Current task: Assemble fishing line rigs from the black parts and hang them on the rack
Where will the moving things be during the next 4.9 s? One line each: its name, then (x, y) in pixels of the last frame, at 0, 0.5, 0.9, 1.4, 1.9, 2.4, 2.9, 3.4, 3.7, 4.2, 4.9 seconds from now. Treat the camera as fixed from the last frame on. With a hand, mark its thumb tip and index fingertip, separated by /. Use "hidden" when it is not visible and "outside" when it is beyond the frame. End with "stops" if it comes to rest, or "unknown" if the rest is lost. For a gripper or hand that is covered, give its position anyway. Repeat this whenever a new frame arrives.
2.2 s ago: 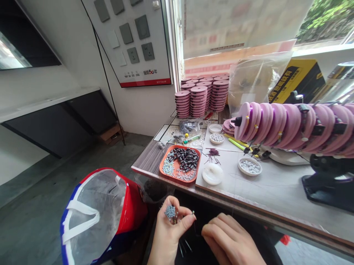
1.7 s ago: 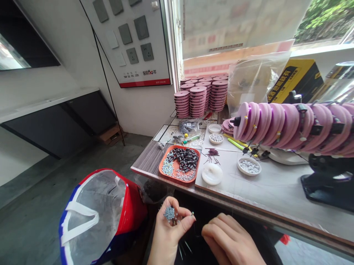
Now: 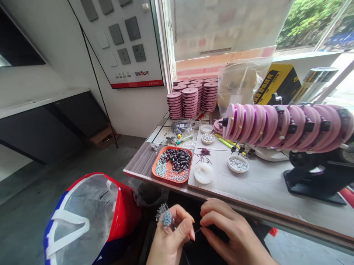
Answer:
bunch of thin wires with grey-blue beads: (166, 217) (159, 216) (171, 209) (171, 210) (172, 212) (175, 221) (162, 203) (174, 213) (176, 215) (177, 215) (168, 219)
left hand: (193, 216)/(190, 227) (187, 212)/(184, 226) (183, 216)/(184, 210) (183, 211)/(182, 218) (183, 214)/(183, 220) (190, 217)/(190, 226) (169, 203)/(171, 206) (185, 214)/(181, 223) (188, 216)/(185, 225) (187, 222)/(183, 229) (187, 221)/(187, 229)
right hand: (206, 222)/(204, 232) (204, 223)/(197, 234) (205, 226)/(204, 233) (198, 230)/(198, 242) (203, 221)/(202, 227) (200, 226)/(194, 218) (203, 230)/(200, 236) (197, 228)/(195, 237) (194, 225)/(194, 236) (194, 228)/(193, 238) (204, 221)/(202, 228)

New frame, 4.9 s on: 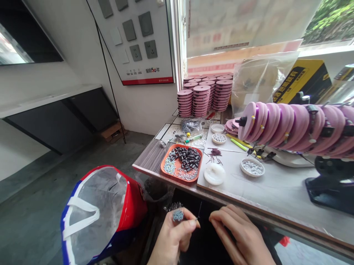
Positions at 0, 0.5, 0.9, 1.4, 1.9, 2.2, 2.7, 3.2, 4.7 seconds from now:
bunch of thin wires with grey-blue beads: (178, 215) (169, 203) (180, 203) (187, 210) (185, 211) (181, 217) (167, 203) (184, 207) (183, 221)
left hand: (197, 219)/(196, 226) (181, 204)/(183, 217) (188, 205)/(184, 216) (198, 215)/(193, 222) (196, 218)/(192, 224) (200, 219)/(199, 224) (177, 201)/(177, 214) (195, 210)/(192, 220) (202, 218)/(202, 225)
right hand: (214, 220)/(212, 227) (209, 227)/(215, 246) (215, 226)/(210, 232) (208, 223)/(203, 227) (216, 216)/(210, 220) (215, 220)/(210, 221) (211, 226)/(218, 248) (213, 222)/(208, 229) (217, 223)/(209, 207)

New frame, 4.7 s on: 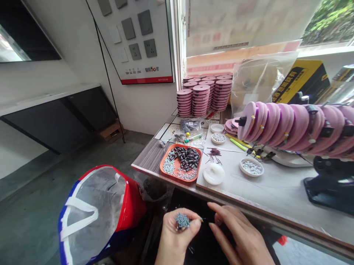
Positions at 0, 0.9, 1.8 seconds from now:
bunch of thin wires with grey-blue beads: (182, 221) (167, 201) (166, 199)
left hand: (201, 218)/(201, 225) (178, 200)/(182, 217) (179, 200)/(184, 217)
right hand: (216, 223)/(208, 207) (203, 232)/(200, 234) (199, 236)/(202, 248)

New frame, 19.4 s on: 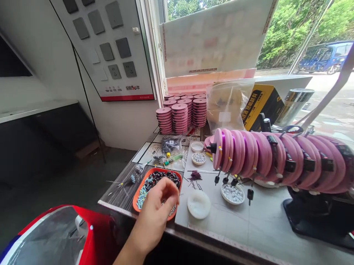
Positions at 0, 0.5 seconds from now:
left hand: (180, 193)/(179, 199) outside

